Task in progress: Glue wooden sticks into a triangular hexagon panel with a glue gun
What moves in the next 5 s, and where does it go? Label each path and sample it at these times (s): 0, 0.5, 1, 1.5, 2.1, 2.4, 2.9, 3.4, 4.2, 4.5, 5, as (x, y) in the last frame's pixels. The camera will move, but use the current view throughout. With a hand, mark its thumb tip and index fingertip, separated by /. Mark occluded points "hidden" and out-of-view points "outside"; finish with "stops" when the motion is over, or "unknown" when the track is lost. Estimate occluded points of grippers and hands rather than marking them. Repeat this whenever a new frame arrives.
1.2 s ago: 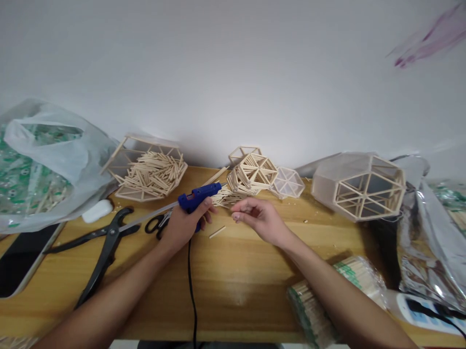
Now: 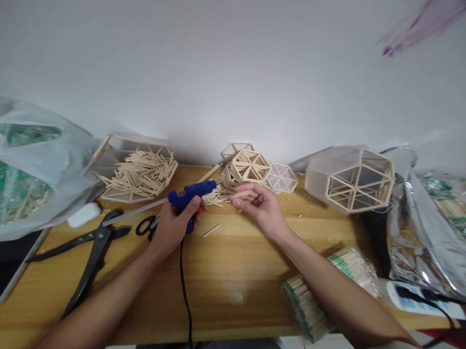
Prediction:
left hand: (202, 195)/(203, 207) (203, 197)/(204, 208) (206, 198)/(204, 210) (206, 201)/(205, 211) (197, 199)/(201, 212) (193, 197)/(200, 211) (193, 199)/(199, 217) (195, 199)/(198, 217) (195, 200)/(194, 220) (195, 197)/(196, 214) (193, 195)/(199, 210)
right hand: (234, 198)/(236, 192) (244, 205)/(235, 196) (244, 203)/(237, 194) (272, 203)/(259, 220) (274, 207)/(263, 225) (252, 201)/(249, 206) (240, 192)/(233, 196) (242, 191)/(231, 192) (242, 192)/(231, 191) (243, 191)/(237, 194) (239, 201)/(234, 195)

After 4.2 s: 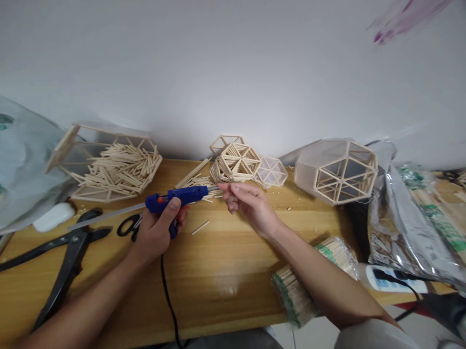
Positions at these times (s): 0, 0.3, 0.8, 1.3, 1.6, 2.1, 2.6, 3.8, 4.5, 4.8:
left hand: (180, 197)/(181, 218) (181, 194)/(183, 212) (178, 191)/(185, 207) stops
right hand: (231, 187)/(219, 187) (231, 186)/(225, 189) (227, 197)/(222, 191) (229, 199)/(223, 198) (227, 198)/(224, 204) (230, 203)/(219, 198) (227, 200)/(222, 204) (230, 203)/(220, 201) (229, 205)/(220, 204) (227, 204)/(224, 210)

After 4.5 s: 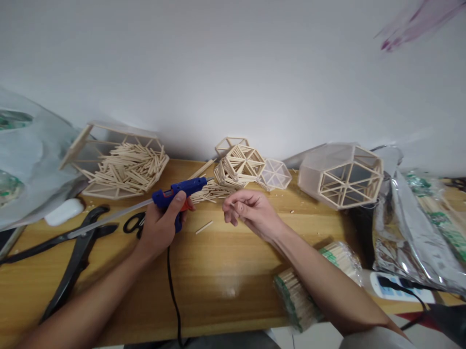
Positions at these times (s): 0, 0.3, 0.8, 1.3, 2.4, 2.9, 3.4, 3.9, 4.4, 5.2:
right hand: (235, 205)/(225, 204) (232, 204)/(229, 210) (235, 208)/(223, 205) (231, 207)/(226, 208) (230, 206)/(227, 211) (227, 209)/(230, 213) (231, 202)/(233, 211) (225, 208)/(228, 211) (220, 217)/(227, 213) (222, 209)/(224, 211)

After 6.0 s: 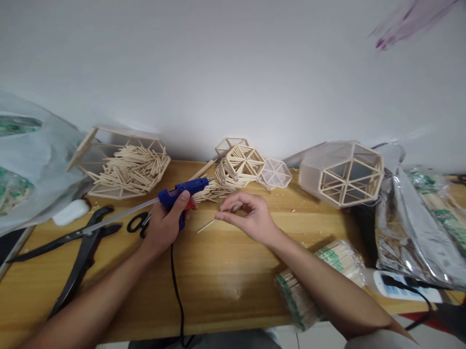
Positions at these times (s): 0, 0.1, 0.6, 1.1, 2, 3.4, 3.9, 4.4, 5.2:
right hand: (213, 218)/(222, 211) (213, 218)/(222, 213) (220, 209)/(216, 213) (222, 204)/(216, 210) (217, 211)/(218, 212) (220, 207)/(220, 210) (220, 207)/(223, 213) (217, 213)/(224, 212) (218, 212)/(219, 199)

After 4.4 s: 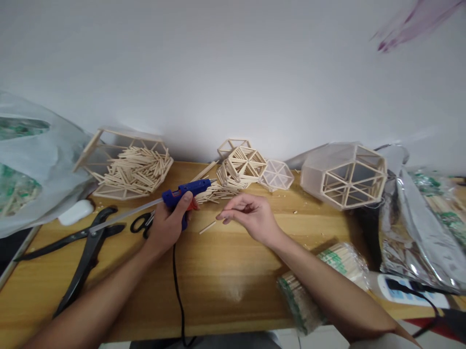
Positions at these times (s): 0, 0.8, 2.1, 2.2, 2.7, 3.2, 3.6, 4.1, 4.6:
left hand: (192, 191)/(196, 208) (191, 191)/(195, 207) (196, 196)/(199, 212) (195, 196)/(199, 212) (195, 196)/(198, 210) (191, 201)/(197, 210) (191, 201)/(197, 210) (192, 194)/(197, 206) (199, 189)/(198, 198)
right hand: (220, 214)/(226, 213) (221, 213)/(221, 200) outside outside (271, 209)/(253, 223) (267, 214)/(259, 230) (257, 215)/(250, 221) (236, 213)/(233, 221) (213, 229)/(211, 232)

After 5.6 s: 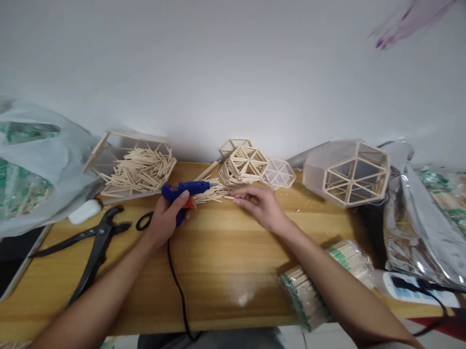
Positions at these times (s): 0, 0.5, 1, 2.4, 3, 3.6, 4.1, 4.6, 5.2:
blue hot glue gun: (182, 192) (186, 197) (188, 199) (189, 199) (188, 199) (188, 199) (176, 190) (160, 200) (144, 209)
short wooden stick: (229, 197) (228, 199) (228, 198) (228, 198) (228, 197) (227, 197) (236, 189) (231, 194) (231, 199)
left hand: (188, 190)/(192, 204) (193, 196)/(194, 211) (196, 199)/(193, 214) (196, 200)/(190, 215) (195, 200)/(189, 216) (195, 200)/(192, 216) (189, 199)/(188, 203) unknown

